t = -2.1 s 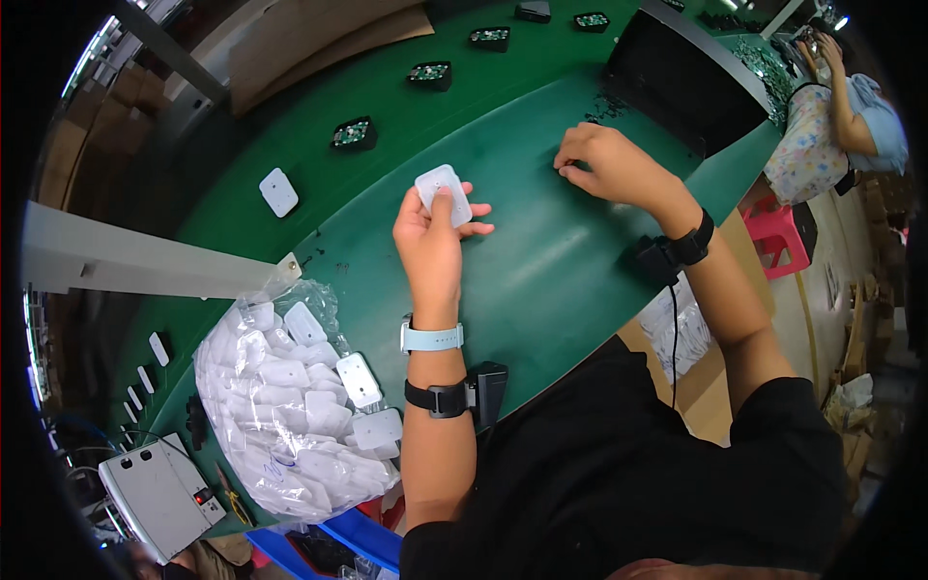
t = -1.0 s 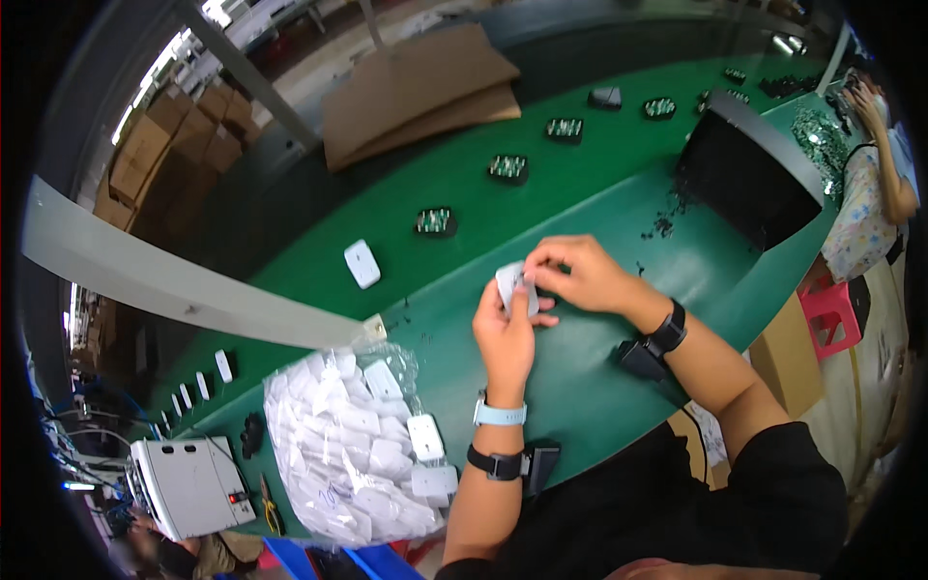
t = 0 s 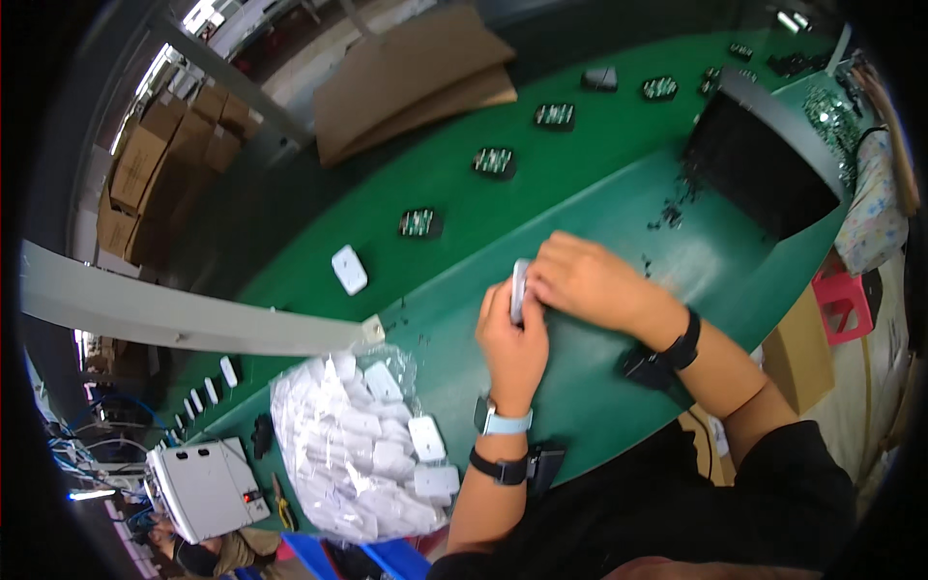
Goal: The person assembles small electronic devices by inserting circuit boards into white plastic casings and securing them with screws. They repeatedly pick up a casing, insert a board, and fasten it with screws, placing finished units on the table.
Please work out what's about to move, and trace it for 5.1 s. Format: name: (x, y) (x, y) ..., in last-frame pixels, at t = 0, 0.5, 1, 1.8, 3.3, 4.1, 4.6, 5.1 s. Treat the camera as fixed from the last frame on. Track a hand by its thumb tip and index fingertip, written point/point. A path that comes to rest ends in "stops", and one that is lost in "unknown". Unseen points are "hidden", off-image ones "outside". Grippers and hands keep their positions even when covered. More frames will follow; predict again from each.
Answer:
white plastic cover: (519, 290) (512, 293) (511, 286) (468, 287) (511, 289) (529, 291) (517, 295) (500, 289)
black housing with circuit board: (419, 223) (419, 223) (419, 223) (527, 257) (584, 258) (564, 285) (565, 285) (550, 268)
small black plastic pin: hidden hidden hidden (474, 273) (509, 283) (528, 287) (524, 291) (499, 280)
left hand: (524, 293)/(523, 281) (519, 287)/(523, 283) (520, 278)/(528, 271) (474, 279)/(480, 265) (484, 289)/(512, 264) (514, 293)/(523, 267) (518, 297)/(518, 278) (499, 289)/(506, 272)
right hand: (537, 290)/(545, 282) (528, 287)/(530, 271) (517, 266)/(510, 250) (542, 241)/(518, 225) (571, 227)/(559, 245) (546, 286)/(555, 280) (545, 289)/(546, 275) (557, 254)/(533, 219)

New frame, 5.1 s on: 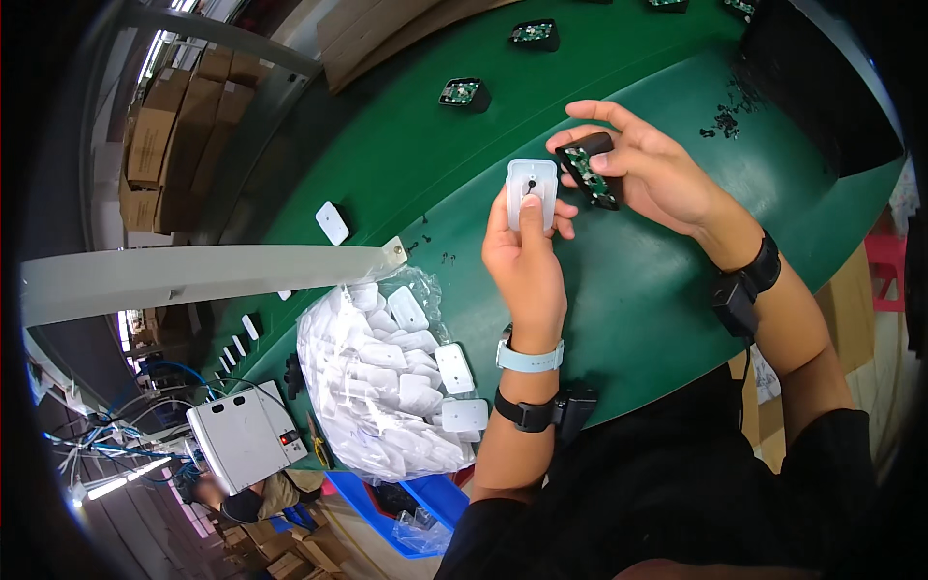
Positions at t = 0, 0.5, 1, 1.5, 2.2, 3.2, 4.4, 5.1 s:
white plastic cover: (531, 194) (529, 184) (554, 176) (543, 182) (561, 162) (359, 201) stops
black housing with circuit board: (590, 171) (581, 170) (575, 172) (568, 175) (551, 156) hidden hidden hidden
white plastic cover: (454, 368) (454, 368) (454, 368) (454, 368) (454, 368) (456, 366) (552, 190) (553, 205)
left hand: (530, 195)/(539, 177) (511, 193)/(528, 162) (562, 197)/(548, 160) (569, 201)/(531, 172) (556, 178)/(523, 165) (597, 176)/(578, 162) (561, 178)/(562, 171) (564, 188)/(568, 183)
right hand: (598, 154)/(567, 115) (584, 153)/(572, 132) (579, 171)/(569, 138) (575, 186)/(562, 153) (563, 160)/(551, 124) (467, 356)/(458, 328) (723, 147)/(719, 139) (704, 156)/(700, 149)

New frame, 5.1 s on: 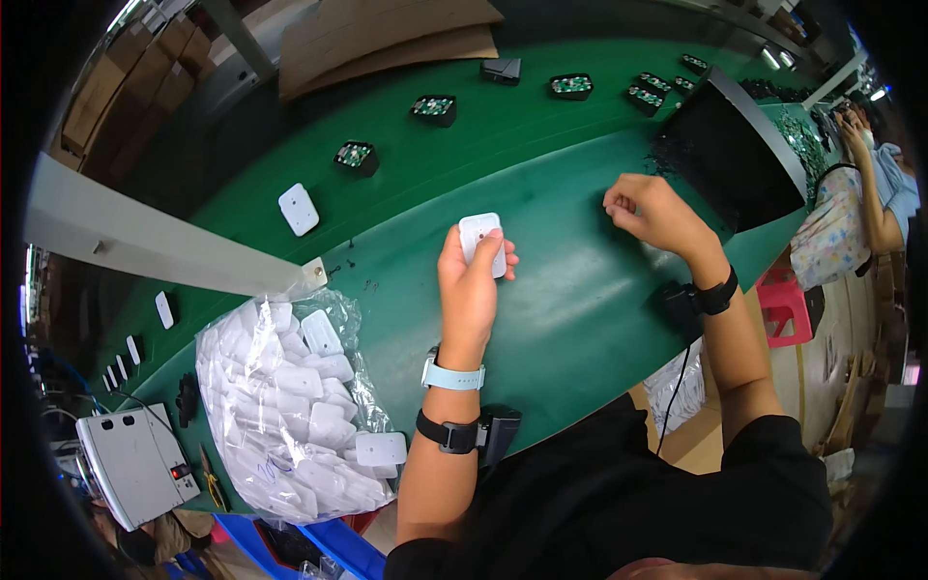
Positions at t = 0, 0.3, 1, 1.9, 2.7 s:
white plastic cover: (481, 244) (465, 234) (461, 244) (467, 242) (492, 240)
small black plastic pin: (606, 209) (511, 229) (505, 240) (505, 237) (508, 231)
left hand: (495, 229)/(497, 226) (474, 219)/(484, 214) (494, 237)/(479, 230) (492, 240)/(488, 236) (510, 246)/(499, 227)
right hand: (617, 214)/(615, 208) (532, 230)/(531, 224) (514, 245)/(519, 233) (518, 239)/(519, 232) (520, 234)/(530, 227)

